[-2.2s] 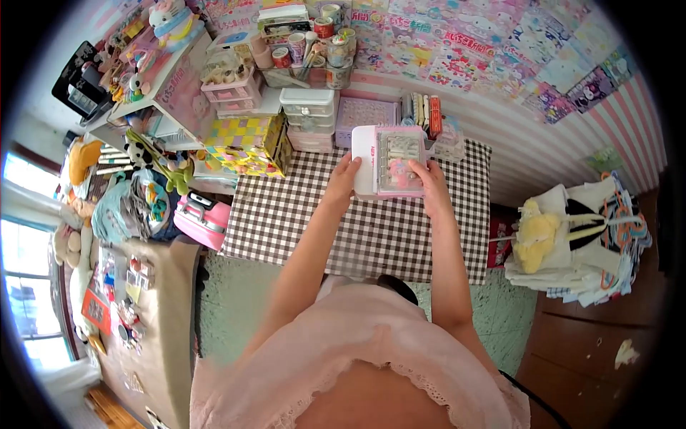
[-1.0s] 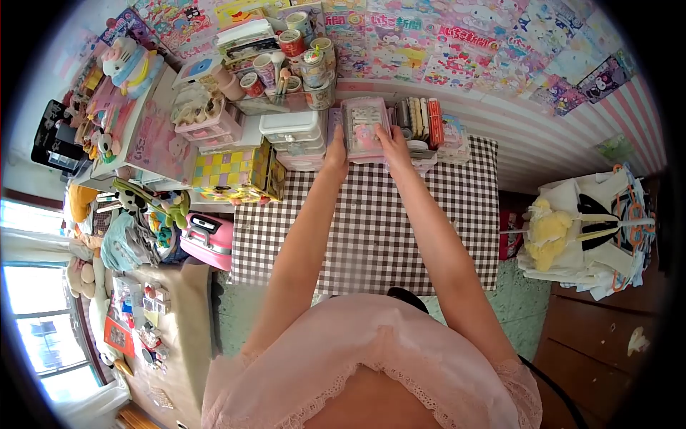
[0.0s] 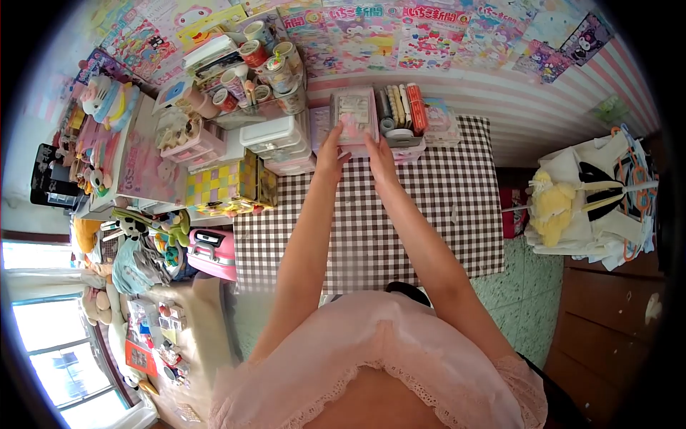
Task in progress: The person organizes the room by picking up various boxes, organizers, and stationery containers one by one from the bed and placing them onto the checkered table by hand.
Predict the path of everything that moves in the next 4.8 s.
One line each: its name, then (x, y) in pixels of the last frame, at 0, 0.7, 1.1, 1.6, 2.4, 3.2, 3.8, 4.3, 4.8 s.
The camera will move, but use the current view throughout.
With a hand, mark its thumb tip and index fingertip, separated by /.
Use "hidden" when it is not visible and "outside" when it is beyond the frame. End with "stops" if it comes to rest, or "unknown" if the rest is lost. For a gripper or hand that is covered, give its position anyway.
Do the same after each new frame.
pink box with clear lid: (354, 117) (361, 111) (360, 112) (331, 115) (327, 115) (332, 123) stops
left hand: (340, 126)/(339, 127) (348, 119)/(342, 121) (348, 122)/(336, 123) (315, 126)/(315, 127) (312, 133)/(321, 133) (320, 148)/(331, 146) (288, 204)/(303, 195) (199, 332)/(205, 325) (182, 369)/(184, 364)
right hand: (367, 134)/(369, 130) (370, 141)/(373, 131) (374, 142)/(378, 133) (345, 145)/(347, 136) (333, 150)/(346, 129) (334, 148)/(334, 141) (303, 201)/(303, 193) (208, 324)/(207, 320) (183, 361)/(184, 354)

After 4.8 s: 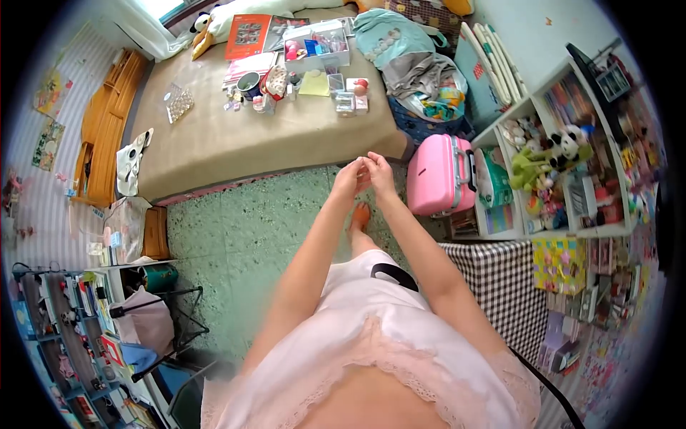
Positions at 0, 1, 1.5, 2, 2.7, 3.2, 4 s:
red and pink round figurine: (360, 87) (360, 87) (364, 90) (355, 83) (319, 110) (318, 102) (318, 103)
left hand: (360, 159)/(368, 163) (345, 86)/(348, 91) (346, 85)/(349, 90) (343, 77)/(344, 83) (324, 99)/(321, 108) (313, 96)/(301, 95) (356, 88)/(350, 94)
right hand: (364, 157)/(367, 153) (369, 91)/(375, 96) (353, 88)/(372, 84) (345, 77)/(356, 73) (342, 89)/(347, 83) (369, 87)/(379, 89) (367, 82)/(366, 90)

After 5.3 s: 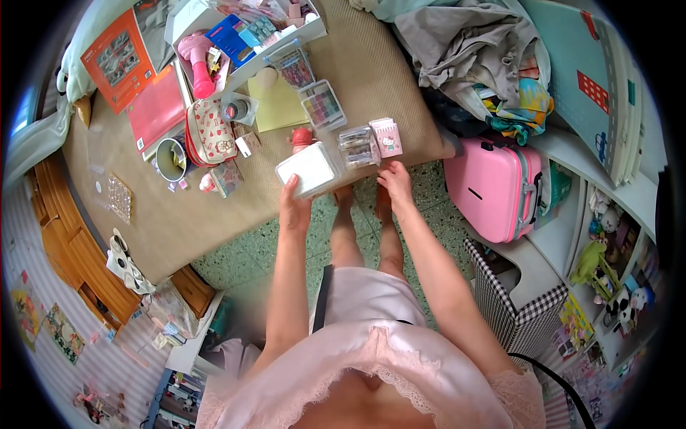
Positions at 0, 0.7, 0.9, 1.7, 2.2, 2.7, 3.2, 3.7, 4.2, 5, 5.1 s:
small box with white top: (309, 171) (301, 172) (301, 179) (514, 413) (500, 422) (533, 396) (546, 384) (565, 359) (568, 352) stops
left hand: (292, 177)/(297, 165) (288, 175)/(293, 165) (286, 180)/(293, 167) (498, 410)/(531, 377) (498, 419)/(510, 406) (541, 389)/(540, 378) (552, 380)/(551, 369) (555, 364)/(554, 358) (560, 351)/(562, 341) (564, 344)/(566, 338) (563, 345)/(566, 337)
right hand: (383, 170)/(383, 162) (374, 166)/(372, 157) (379, 174)/(378, 170) (506, 405)/(533, 389) (497, 419)/(507, 410) (525, 396)/(535, 390) (539, 384)/(549, 377) (560, 360)/(569, 354) (562, 351)/(571, 348) (563, 355)/(562, 351) (562, 356)/(562, 351)

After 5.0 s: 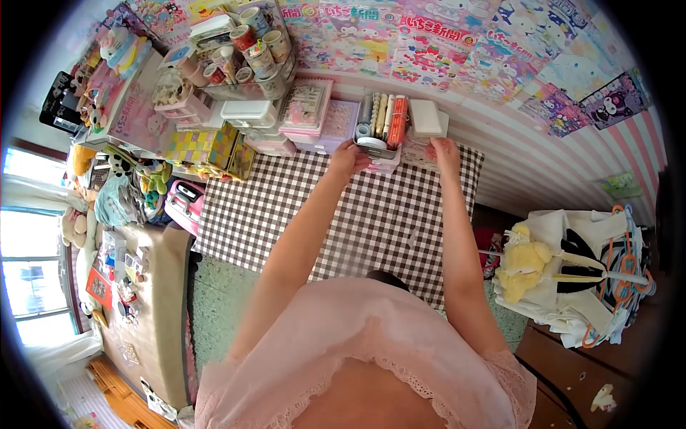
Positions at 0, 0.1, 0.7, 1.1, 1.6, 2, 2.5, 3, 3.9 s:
small box with white top: (426, 120) (424, 120) (424, 120) (424, 120) (424, 120) (428, 121) (434, 119) (397, 107) (395, 108)
gray organizer tray with stationery: (381, 124) (381, 124) (382, 118) (348, 116) stops
left hand: (358, 147)/(358, 139) (361, 149)/(358, 139) (359, 148)/(351, 132) (332, 145)/(323, 136) (332, 148)/(327, 144) (367, 168)/(357, 164) (383, 164)/(371, 160) (377, 160)/(368, 155) (386, 138)/(371, 125)
right hand: (432, 137)/(431, 140) (430, 142)/(425, 143) (397, 152)/(402, 134) (361, 144)/(364, 129) (369, 141)/(382, 121) (419, 134)/(445, 116) (416, 130)/(454, 114) (381, 123)/(417, 99) (404, 123)/(414, 97)

